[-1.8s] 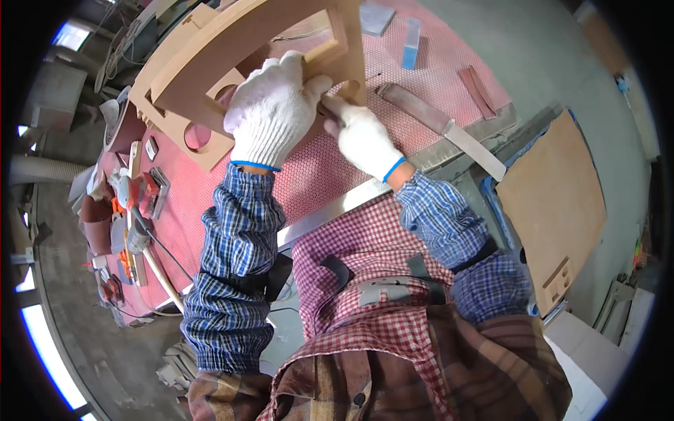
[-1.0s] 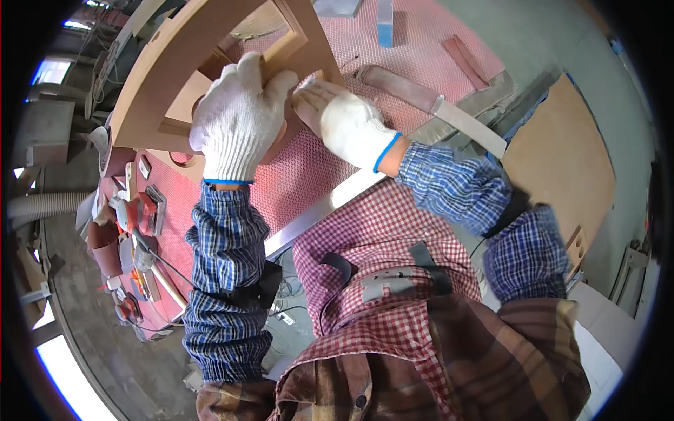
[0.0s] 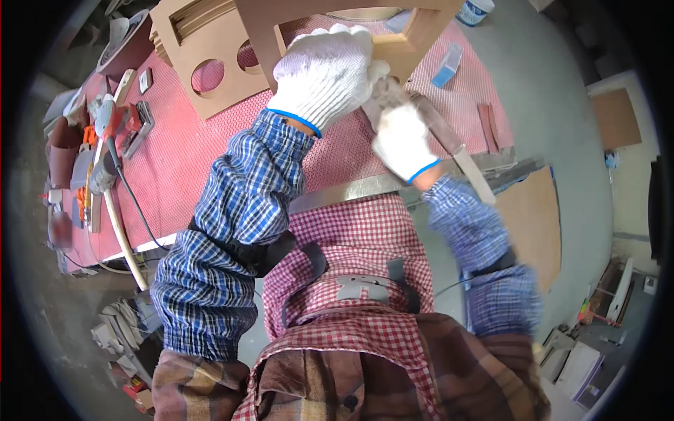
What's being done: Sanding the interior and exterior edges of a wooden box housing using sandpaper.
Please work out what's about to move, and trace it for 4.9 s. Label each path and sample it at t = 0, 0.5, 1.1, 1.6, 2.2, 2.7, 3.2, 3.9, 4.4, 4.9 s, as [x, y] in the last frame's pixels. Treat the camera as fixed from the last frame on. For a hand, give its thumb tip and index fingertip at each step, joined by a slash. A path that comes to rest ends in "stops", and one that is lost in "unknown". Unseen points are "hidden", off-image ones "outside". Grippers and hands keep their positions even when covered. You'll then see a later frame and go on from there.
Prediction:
wooden housing panel with cutouts: [353, 23] [359, 29] [369, 37] [367, 33] [374, 30] [322, 22] stops
small brown sandpaper piece: [371, 111] hidden hidden [363, 113] [364, 113] [343, 108] [343, 97] [349, 88] [333, 102] [335, 90]
left hand: [382, 63]/[354, 44] [374, 63]/[348, 46] [374, 60]/[350, 43] [376, 64]/[350, 45] [380, 62]/[359, 43] [360, 61]/[338, 42] [366, 63]/[343, 37] [367, 59]/[344, 33] [368, 59]/[346, 31] [366, 55]/[337, 27]
right hand: [372, 117]/[376, 96] [383, 111]/[374, 88] [385, 107]/[377, 89] [363, 123]/[363, 104] [364, 115]/[361, 91] [347, 117]/[354, 93] [339, 109]/[341, 94] [354, 105]/[356, 87] [335, 110]/[339, 90] [341, 101]/[346, 87]

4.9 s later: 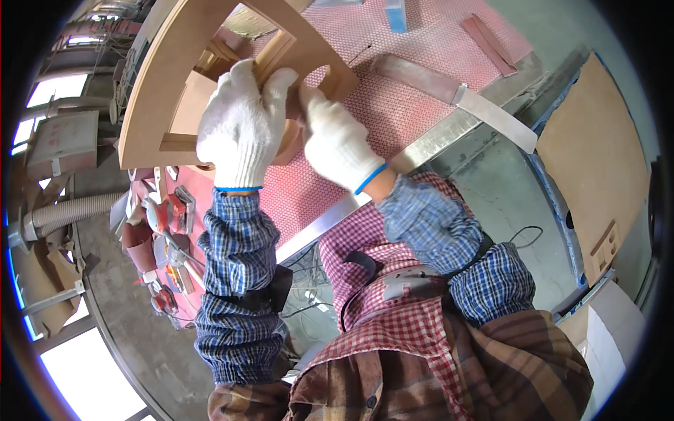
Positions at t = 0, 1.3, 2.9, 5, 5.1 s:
wooden housing panel with cutouts: [232, 74] [238, 86] [232, 74] stops
small brown sandpaper piece: [298, 109] hidden hidden [325, 104] [325, 104]
left hand: [285, 73]/[250, 66] [240, 175]/[190, 169] [302, 75]/[267, 48] [301, 75]/[273, 45] [303, 75]/[275, 44]
right hand: [308, 116]/[307, 100] [319, 119]/[314, 95] [320, 114]/[326, 96] [324, 110]/[321, 90] [326, 107]/[326, 87]

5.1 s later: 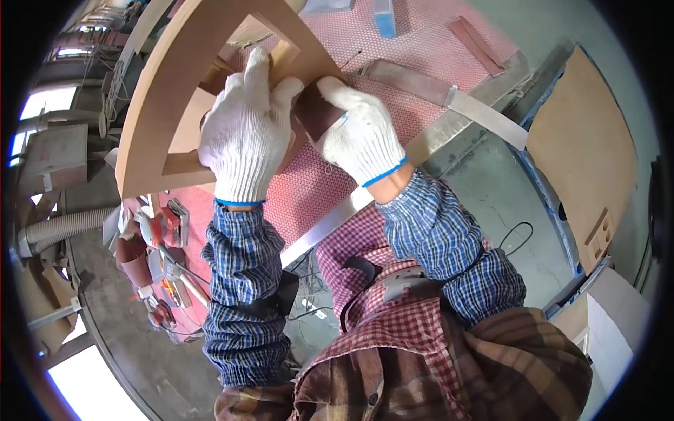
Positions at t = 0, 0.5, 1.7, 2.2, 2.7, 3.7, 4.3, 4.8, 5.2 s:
wooden housing panel with cutouts: [223, 84] [219, 91] [222, 88] [222, 87] [214, 90] [230, 86] [239, 74] [254, 85] [227, 100]
small brown sandpaper piece: [315, 112] [300, 110] [303, 119] [298, 113] [292, 116] hidden hidden [281, 165] [271, 156]
left hand: [293, 83]/[264, 53] [288, 81]/[261, 55] [293, 80]/[263, 53] [290, 82]/[264, 57] [285, 82]/[257, 58] [296, 80]/[268, 60] [303, 72]/[276, 53] [188, 146]/[154, 143] [171, 119]/[189, 114]
right hand: [316, 115]/[316, 95] [321, 111]/[311, 98] [311, 127]/[305, 122] [315, 124]/[306, 106] [332, 134]/[340, 124] [308, 188]/[284, 162] [293, 170]/[306, 169] [288, 163]/[278, 147] [270, 171]/[265, 155]

